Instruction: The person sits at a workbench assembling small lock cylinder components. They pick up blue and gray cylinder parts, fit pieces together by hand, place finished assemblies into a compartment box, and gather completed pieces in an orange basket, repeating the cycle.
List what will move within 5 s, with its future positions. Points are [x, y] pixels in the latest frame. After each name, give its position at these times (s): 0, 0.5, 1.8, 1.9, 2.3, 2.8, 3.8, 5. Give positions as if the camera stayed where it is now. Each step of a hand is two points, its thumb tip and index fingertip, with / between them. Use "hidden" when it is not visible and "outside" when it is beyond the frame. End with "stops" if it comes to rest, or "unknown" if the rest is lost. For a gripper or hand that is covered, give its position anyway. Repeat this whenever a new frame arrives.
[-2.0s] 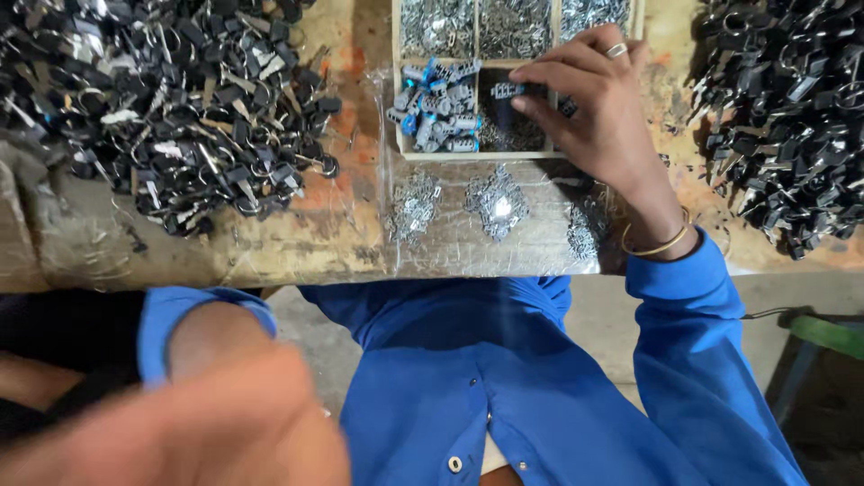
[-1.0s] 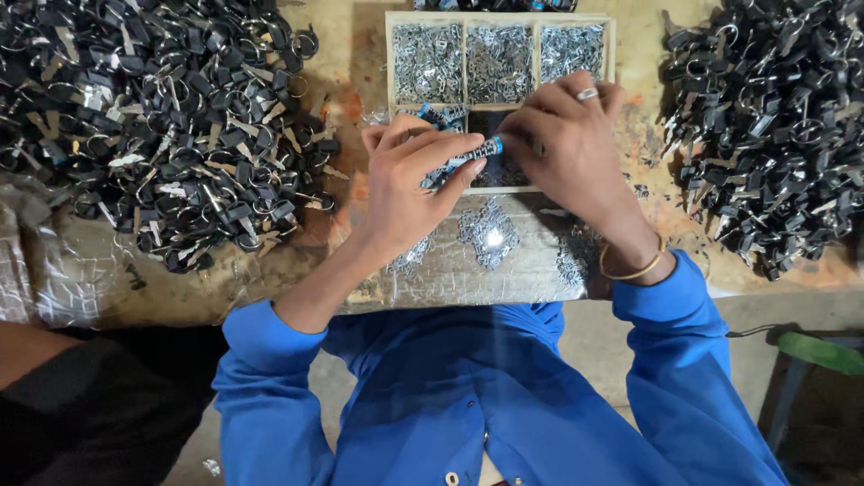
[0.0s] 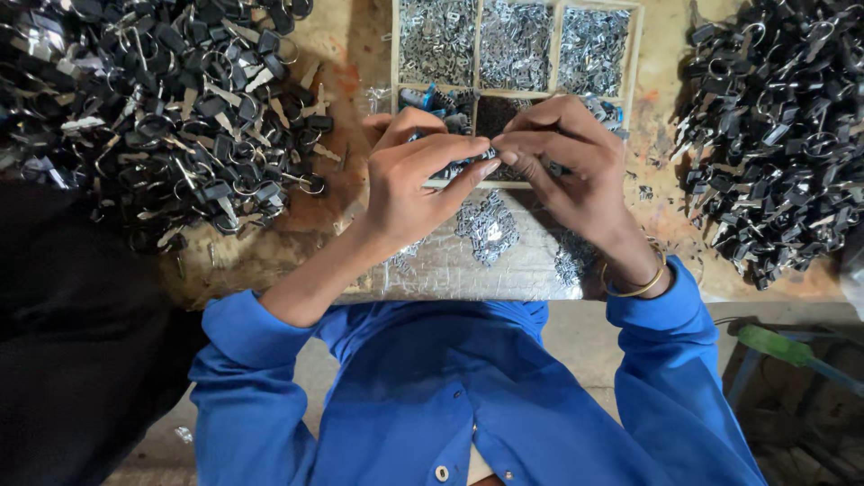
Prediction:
gray lock cylinder with blue cap: [483, 155] [486, 158] [497, 147] [497, 148] [492, 154] [496, 156] [502, 152] [505, 159]
left hand: [490, 164]/[483, 146] [491, 169]/[480, 149] [489, 162]/[482, 144] [488, 162]/[482, 144] [486, 162]/[481, 144] [487, 168]/[481, 154] [489, 167]/[484, 151] [495, 171]/[492, 162]
right hand: [507, 154]/[505, 139] [503, 152]/[503, 140] [517, 141]/[524, 133] [519, 136]/[529, 128] [504, 150]/[506, 137] [512, 150]/[508, 139] [510, 152]/[506, 137] [525, 175]/[518, 149]

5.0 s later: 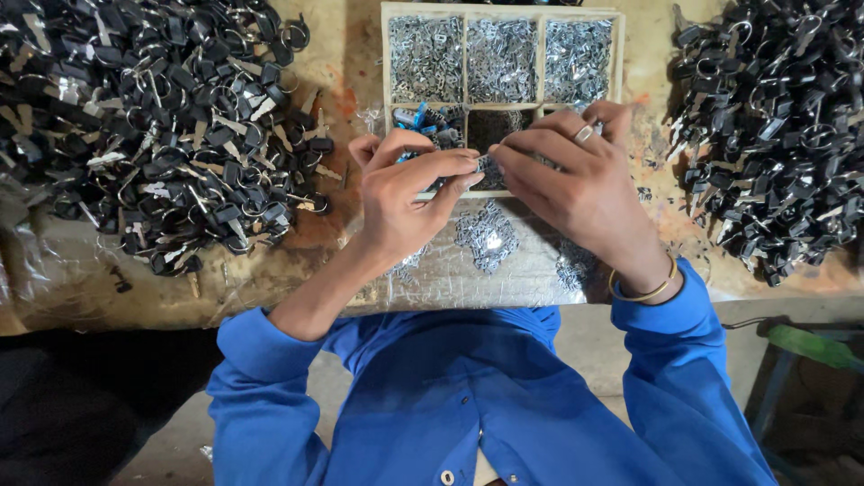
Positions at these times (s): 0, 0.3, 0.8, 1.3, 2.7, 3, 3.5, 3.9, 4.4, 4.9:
gray lock cylinder with blue cap: [485, 162] [484, 162] [473, 209] [459, 352] [454, 321] [454, 321] [437, 318] stops
left hand: [477, 174]/[472, 166] [472, 173]/[465, 166] [463, 220]/[452, 213] [454, 358]/[441, 334] [452, 334]/[445, 318] [450, 334]/[443, 320] [435, 331]/[431, 315] stops
right hand: [505, 177]/[495, 152] [530, 170]/[508, 116] [573, 252]/[581, 237] [507, 336]/[516, 311] [490, 334]/[488, 328] [473, 327]/[477, 322] [465, 349]/[468, 352] [432, 328]/[421, 300] [450, 335]/[441, 313] outside

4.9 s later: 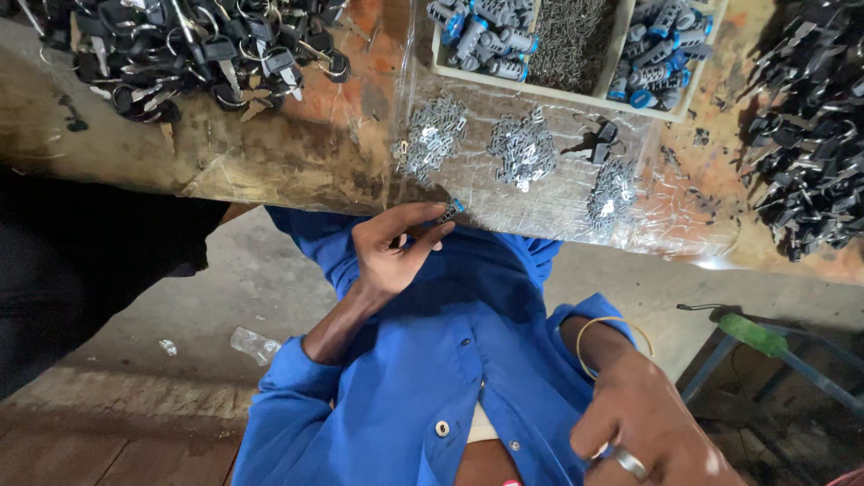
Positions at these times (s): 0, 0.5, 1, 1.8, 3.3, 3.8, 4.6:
gray lock cylinder with blue cap: [450, 212] [449, 212] [449, 212] [449, 212] [471, 220] [501, 251] [490, 230]
left hand: [445, 225]/[440, 203] [446, 228]/[440, 206] [441, 229]/[438, 204] [444, 226]/[442, 206] [467, 234]/[461, 215] [491, 260]/[490, 244] [485, 246]/[480, 226]
right hand: [592, 463]/[639, 482] [613, 466]/[692, 464] [528, 227]/[530, 211] [479, 220]/[474, 202] [489, 229]/[509, 201] [522, 257]/[529, 243] [553, 255]/[561, 242]

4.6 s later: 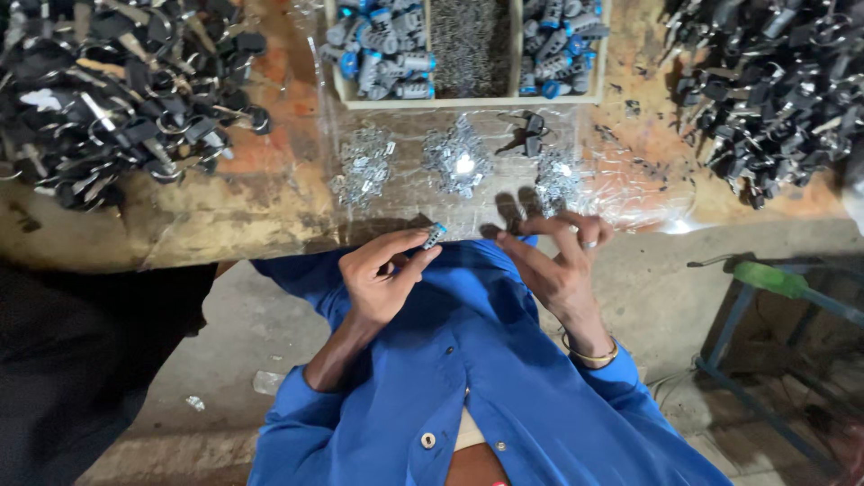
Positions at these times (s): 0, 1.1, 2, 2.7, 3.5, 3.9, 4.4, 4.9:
gray lock cylinder with blue cap: [433, 236] [402, 232] [412, 232] [361, 234] [415, 234] stops
left hand: [432, 253]/[422, 235] [401, 248]/[391, 232] [412, 249]/[401, 231] [363, 249]/[347, 236] [415, 248]/[404, 231] [411, 249]/[408, 236] [414, 250]/[404, 239] [418, 249]/[405, 234]
right hand: [500, 247]/[501, 234] [436, 240]/[439, 205] [441, 251]/[434, 238] [382, 250]/[373, 227] [431, 243]/[432, 235] [429, 250]/[436, 239] [440, 254]/[438, 228] [439, 250]/[459, 226]

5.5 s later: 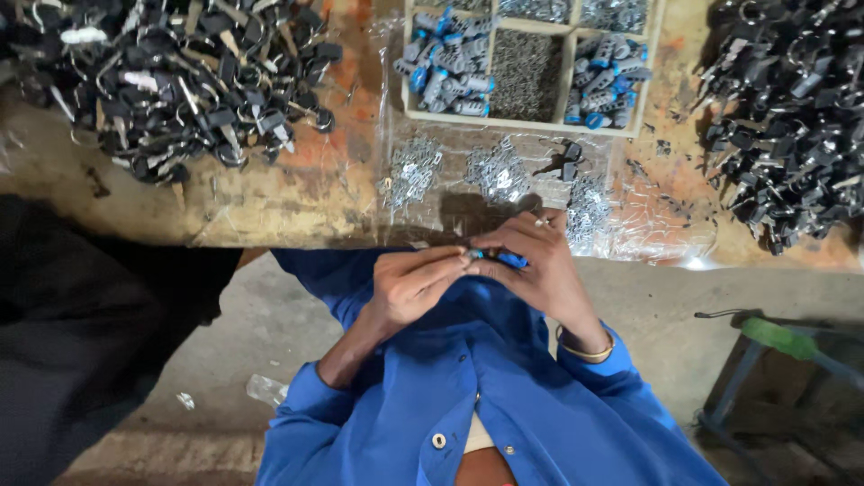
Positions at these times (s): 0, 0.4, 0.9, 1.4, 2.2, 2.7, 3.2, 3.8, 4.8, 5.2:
black-headed keys on a ring: [566, 161] [575, 163] [533, 258] [524, 257] [783, 89] hidden hidden hidden hidden hidden
gray lock cylinder with blue cap: hidden hidden hidden hidden hidden hidden hidden hidden [616, 96] [526, 55]
heap of black-headed keys: [786, 115] [786, 115] [786, 115] [786, 115] [786, 115] [768, 109] [752, 103] stops
left hand: [462, 269]/[462, 257] [473, 267]/[473, 254] [471, 259]/[476, 243] [464, 252]/[427, 245] [479, 343]/[471, 321] [489, 299]/[485, 277] [506, 294]/[503, 268] [537, 256]/[532, 228] [610, 103]/[614, 90] [511, 70]/[523, 37]
right hand: [472, 271]/[479, 246] [567, 190]/[581, 166] [528, 266]/[539, 252] [519, 261]/[522, 249] [783, 75]/[808, 48] unknown

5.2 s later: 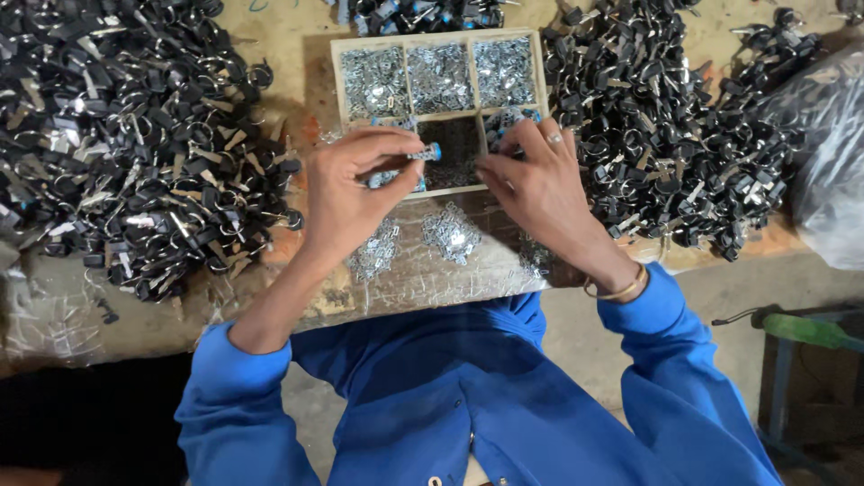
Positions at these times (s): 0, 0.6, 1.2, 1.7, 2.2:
gray lock cylinder with blue cap: [425, 153] [440, 137] stops
left hand: [418, 165]/[419, 142] [433, 153]/[428, 132] [433, 148]/[431, 122] [437, 152]/[433, 126] [439, 154]/[433, 129]
right hand: [483, 177]/[485, 164] [457, 124]/[458, 113] [462, 135]/[456, 122] [460, 129]/[457, 114] [458, 138]/[452, 126]

